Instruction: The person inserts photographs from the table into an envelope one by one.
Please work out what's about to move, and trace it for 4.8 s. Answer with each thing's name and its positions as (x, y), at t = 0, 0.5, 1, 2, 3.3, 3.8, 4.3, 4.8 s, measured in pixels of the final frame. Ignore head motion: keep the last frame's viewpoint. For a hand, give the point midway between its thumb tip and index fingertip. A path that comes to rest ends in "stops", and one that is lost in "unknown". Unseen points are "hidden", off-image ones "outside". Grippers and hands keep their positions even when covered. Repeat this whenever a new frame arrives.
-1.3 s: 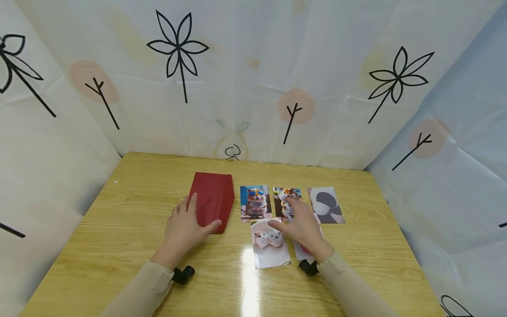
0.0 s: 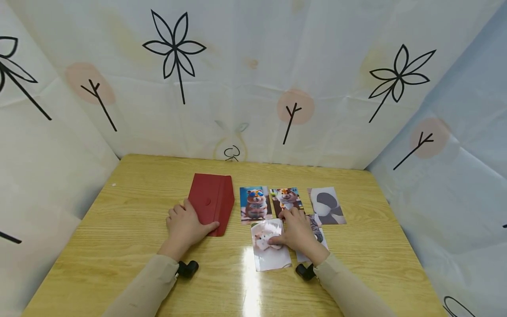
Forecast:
right hand: (273, 231) (273, 231) (276, 227) (277, 222) stops

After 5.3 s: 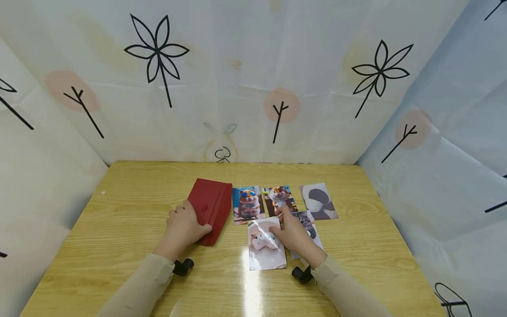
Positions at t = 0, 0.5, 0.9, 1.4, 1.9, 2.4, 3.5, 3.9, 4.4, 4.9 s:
red envelope: (208, 210) (213, 211) (217, 212) (220, 215) (220, 216) (222, 209) (225, 204) stops
pale pink photo of white kittens: (266, 243) (267, 219) (254, 204) (241, 216) (238, 219) (238, 212) (239, 208) (236, 207) stops
left hand: (196, 218) (199, 220) (203, 220) (206, 222) (207, 224) (209, 219) stops
right hand: (271, 222) (281, 201) (272, 191) (256, 204) (248, 205) (249, 199) (248, 191) (247, 190) (240, 189) (237, 189)

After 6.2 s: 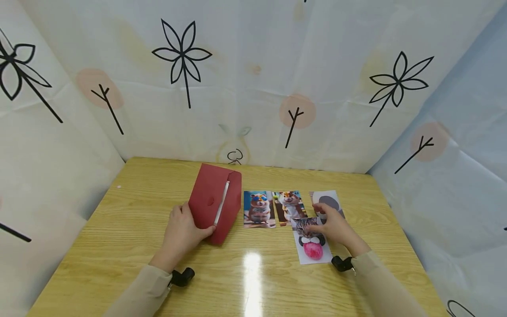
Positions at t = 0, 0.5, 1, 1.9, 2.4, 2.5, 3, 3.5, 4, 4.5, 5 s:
red envelope: (215, 203) (215, 203) (216, 203) (218, 204) (221, 204) (222, 204) (224, 205) (227, 205) (230, 206) (228, 205) (226, 204)
pale pink photo of white kittens: (222, 203) (222, 204) (223, 203) (226, 205) (229, 205) (229, 205) (233, 206) hidden hidden hidden hidden
photo of tabby cat with pink ball: (311, 240) (312, 240) (311, 240) (307, 225) (289, 209) (285, 207) (259, 206) (250, 209) (247, 214) (244, 212) (239, 210)
left hand: (198, 218) (198, 220) (199, 219) (201, 220) (204, 220) (204, 220) (207, 222) stops
right hand: (309, 217) (309, 221) (308, 225) (312, 205) (299, 191) (296, 190) (271, 190) (261, 192) (253, 195) stops

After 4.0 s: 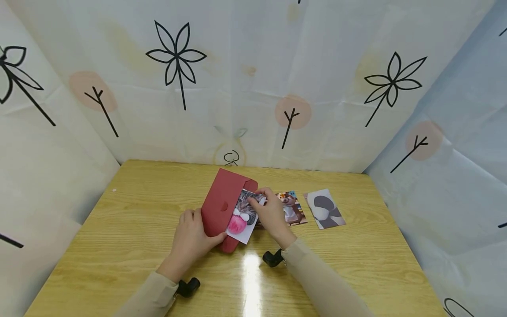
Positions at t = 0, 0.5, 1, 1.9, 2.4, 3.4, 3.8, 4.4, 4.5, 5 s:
red envelope: (227, 208) (225, 207) (223, 206) (231, 209) (225, 208) (214, 207) stops
photo of tabby cat with pink ball: (244, 216) (241, 214) (235, 212) (239, 213) (232, 210) (222, 207) stops
left hand: (211, 224) (209, 225) (207, 224) (215, 226) (208, 225) (199, 224) stops
right hand: (250, 196) (252, 198) (250, 197) (244, 196) (248, 196) (292, 193) (292, 198) (289, 202) (289, 202) (294, 200)

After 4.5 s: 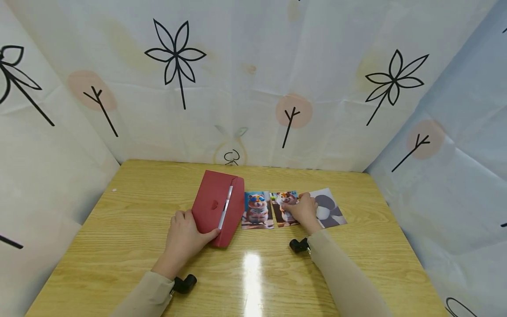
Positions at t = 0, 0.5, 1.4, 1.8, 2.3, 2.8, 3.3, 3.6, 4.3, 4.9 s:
photo of tabby cat with pink ball: (226, 207) (225, 207) (227, 209) (229, 210) (225, 224) hidden hidden hidden hidden hidden
photo of orange and white cartoon animal: (286, 209) (287, 208) (268, 194) (257, 196) (247, 201) (241, 210) (238, 211) (236, 211) (234, 213) (229, 211)
right hand: (290, 201) (295, 199) (282, 188) (270, 191) (259, 197) (250, 203) (251, 205) (247, 203) (237, 206) (239, 202)

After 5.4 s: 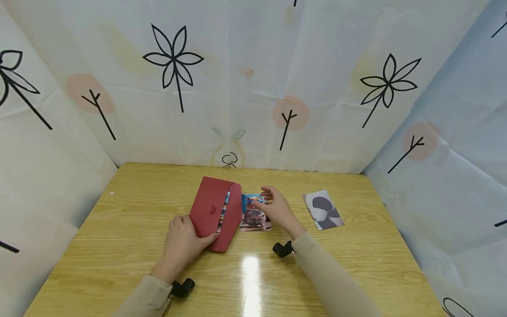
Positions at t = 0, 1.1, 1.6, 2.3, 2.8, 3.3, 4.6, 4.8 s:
blue photo of animal in sunglasses: (255, 212) (256, 213) (260, 214) (263, 212) (268, 199) (255, 198) (237, 209) (236, 210)
right hand: (255, 196) (259, 201) (263, 202) (269, 200) (275, 190) (263, 191) (248, 200) (246, 201)

